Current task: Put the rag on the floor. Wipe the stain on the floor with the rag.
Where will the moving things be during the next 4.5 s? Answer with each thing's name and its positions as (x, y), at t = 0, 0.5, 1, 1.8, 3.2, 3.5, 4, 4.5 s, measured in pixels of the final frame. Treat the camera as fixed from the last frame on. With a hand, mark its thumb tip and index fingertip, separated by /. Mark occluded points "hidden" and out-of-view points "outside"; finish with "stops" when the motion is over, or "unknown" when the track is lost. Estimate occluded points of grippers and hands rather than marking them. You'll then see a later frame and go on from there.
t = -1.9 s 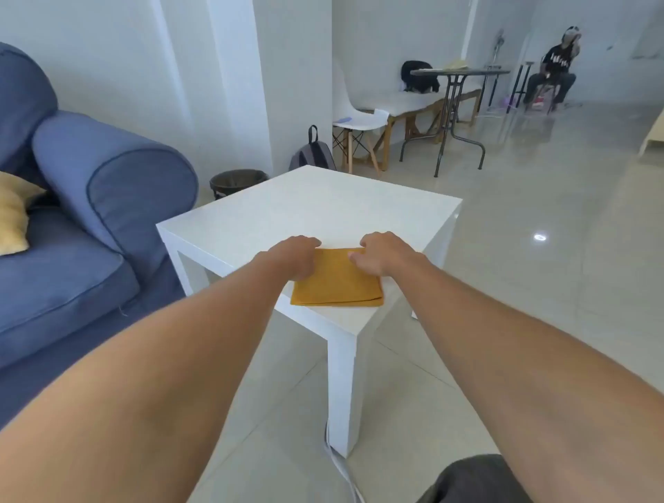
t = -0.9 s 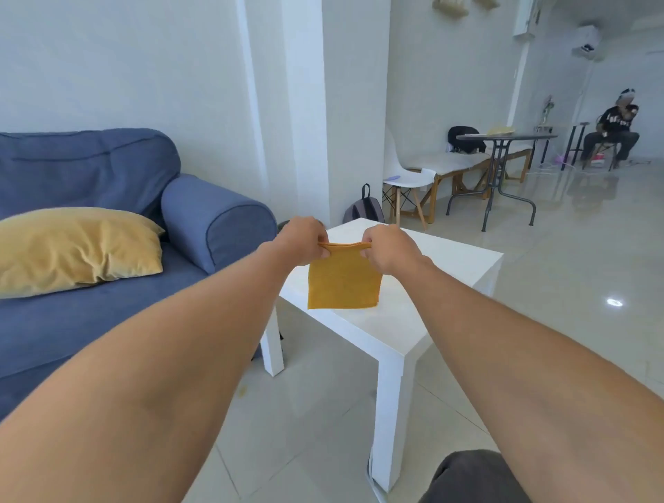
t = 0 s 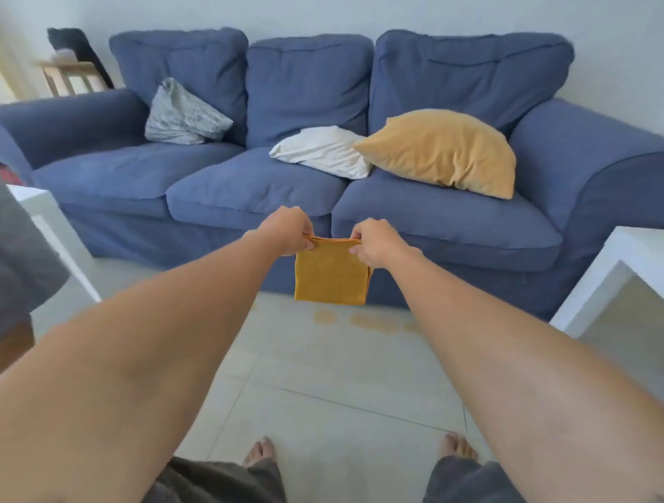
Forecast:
folded yellow rag: (332, 272) (317, 330) (316, 308) (316, 329) (350, 328) (332, 367) (309, 322) (377, 350)
left hand: (311, 248)/(308, 246) (301, 314)/(302, 313) (297, 309)/(304, 305) (334, 328)/(327, 313) (369, 331)/(365, 317) (351, 373)/(348, 353) (328, 322)/(319, 310) (396, 359)/(394, 341)
right hand: (351, 248)/(352, 246) (333, 316)/(331, 319) (330, 315)/(328, 311) (361, 366)/(367, 353) (378, 368)/(385, 354) (387, 365)/(391, 355) (390, 373)/(394, 358) (407, 373)/(413, 358)

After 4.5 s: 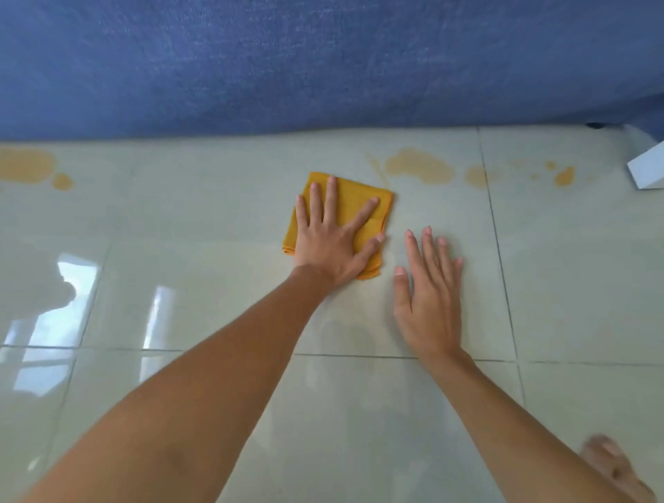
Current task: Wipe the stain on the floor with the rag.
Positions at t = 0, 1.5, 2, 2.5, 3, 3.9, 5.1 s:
folded yellow rag: (339, 225) (311, 262) (416, 187) (346, 246) (476, 207) (528, 166) (593, 268)
left hand: (379, 237)/(372, 200) (350, 270)/(340, 230) (458, 201)/(446, 167) (385, 257)/(375, 218) (520, 227)/(513, 190) (572, 181)/(564, 149) (634, 303)/(639, 264)
right hand: (405, 269)/(415, 234) (518, 290)/(529, 260) (516, 291)/(527, 260) (557, 312)/(573, 280) (554, 312)/(570, 281) (594, 306)/(612, 277) (661, 312)/outside

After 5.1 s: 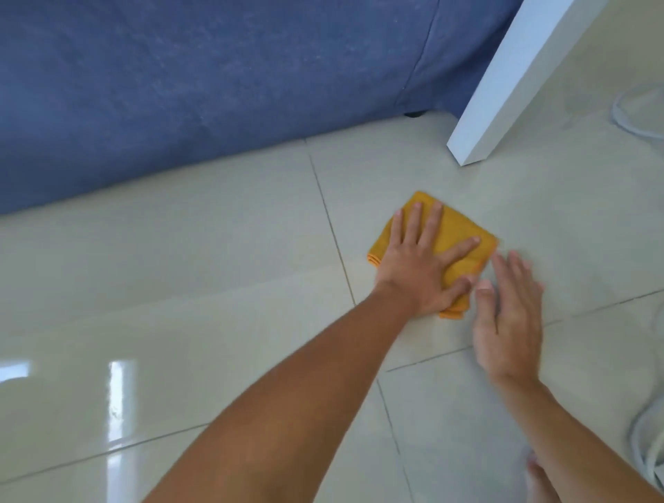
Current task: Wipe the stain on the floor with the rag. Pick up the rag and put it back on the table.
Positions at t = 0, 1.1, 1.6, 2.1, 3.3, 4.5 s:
folded yellow rag: (434, 253) outside (183, 222) (386, 214) (353, 376) hidden
left hand: (470, 279)/(471, 239) (2, 291)/outside (227, 213)/(207, 182) (433, 224)/(421, 187) (332, 313)/(335, 303) unknown
right hand: (486, 285)/(499, 260) (188, 363)/(211, 313) (314, 312)/(332, 276) (468, 293)/(474, 267) (379, 329)/(372, 292) unknown

